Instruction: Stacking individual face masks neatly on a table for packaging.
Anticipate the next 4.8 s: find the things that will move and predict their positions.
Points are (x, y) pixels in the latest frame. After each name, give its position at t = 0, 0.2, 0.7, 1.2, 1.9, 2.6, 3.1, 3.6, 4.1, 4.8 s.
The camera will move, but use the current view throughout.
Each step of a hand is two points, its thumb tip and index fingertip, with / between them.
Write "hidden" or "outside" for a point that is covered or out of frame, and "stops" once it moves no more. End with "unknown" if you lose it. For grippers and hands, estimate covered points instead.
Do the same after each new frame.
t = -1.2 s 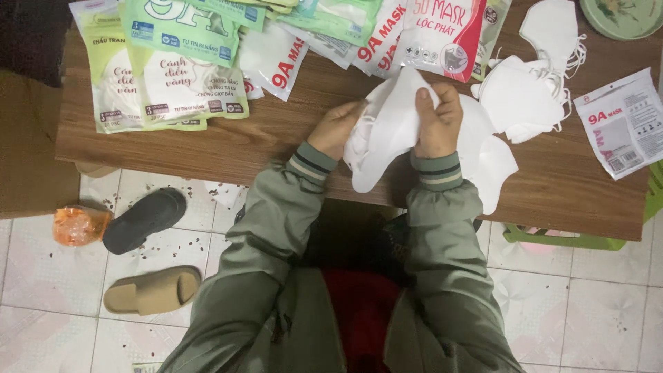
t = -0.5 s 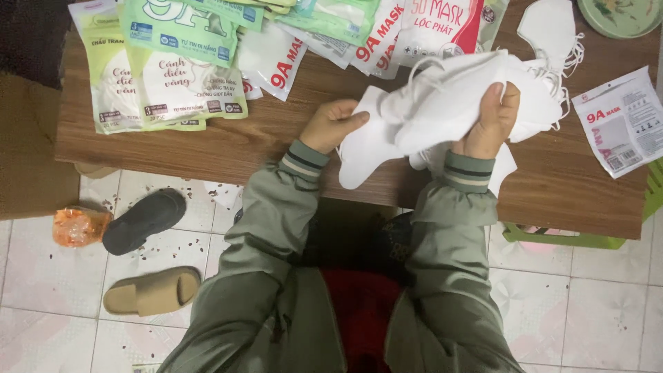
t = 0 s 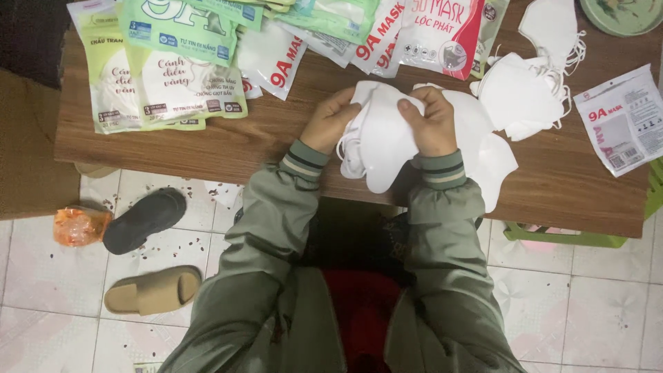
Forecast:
stack of white face masks: (377, 135) (377, 135) (379, 134) (379, 129) (374, 124) (369, 123) (364, 120) (363, 119) (358, 117) (364, 122)
white folded face mask: hidden hidden hidden hidden hidden (461, 121) (466, 121) (461, 120) (459, 115) (369, 120)
left hand: (361, 102)/(368, 88) (360, 101)/(372, 95) (361, 103)/(372, 101) (351, 94)/(365, 91) (367, 104)/(348, 63) (356, 101)/(366, 90) (357, 99)/(364, 89) (358, 100)/(365, 90) (357, 97)/(361, 90) (352, 89)/(358, 93)
right hand: (404, 98)/(413, 98) (401, 99)/(411, 98) (398, 97)/(405, 93) (402, 94)/(406, 94) (381, 109)/(391, 94) (457, 121)/(509, 96) (483, 113)/(494, 104) (459, 118)/(501, 101) (486, 91)/(492, 92) (428, 97)/(431, 90)

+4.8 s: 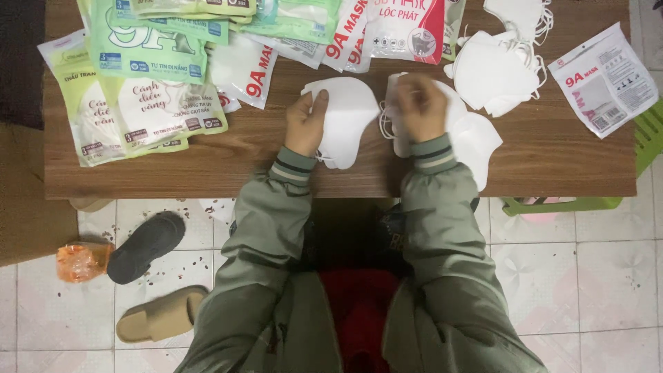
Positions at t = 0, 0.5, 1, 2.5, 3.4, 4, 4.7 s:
stack of white face masks: (340, 120) (342, 120) (341, 117) (352, 123) stops
white folded face mask: hidden (435, 107) (442, 99) (358, 105) (357, 115) (345, 119) hidden
left hand: (322, 89)/(330, 92) (325, 86)/(334, 92) (323, 87)/(332, 92) (329, 87)/(341, 95) (321, 83)/(327, 86) (334, 95)/(307, 63) (336, 100)/(339, 89)
right hand: (399, 86)/(400, 79) (433, 103)/(467, 83) (468, 74)/(473, 71) (385, 83)/(387, 81) (388, 86)/(392, 82) (353, 103)/(364, 74) (426, 106)/(461, 76)

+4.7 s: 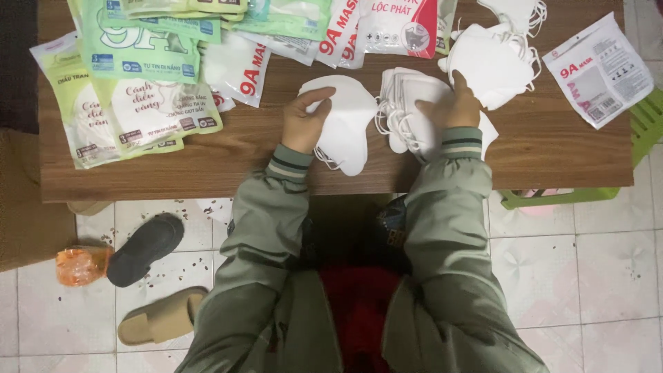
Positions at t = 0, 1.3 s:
right hand: (419, 103)/(453, 72) (433, 107)/(450, 93)

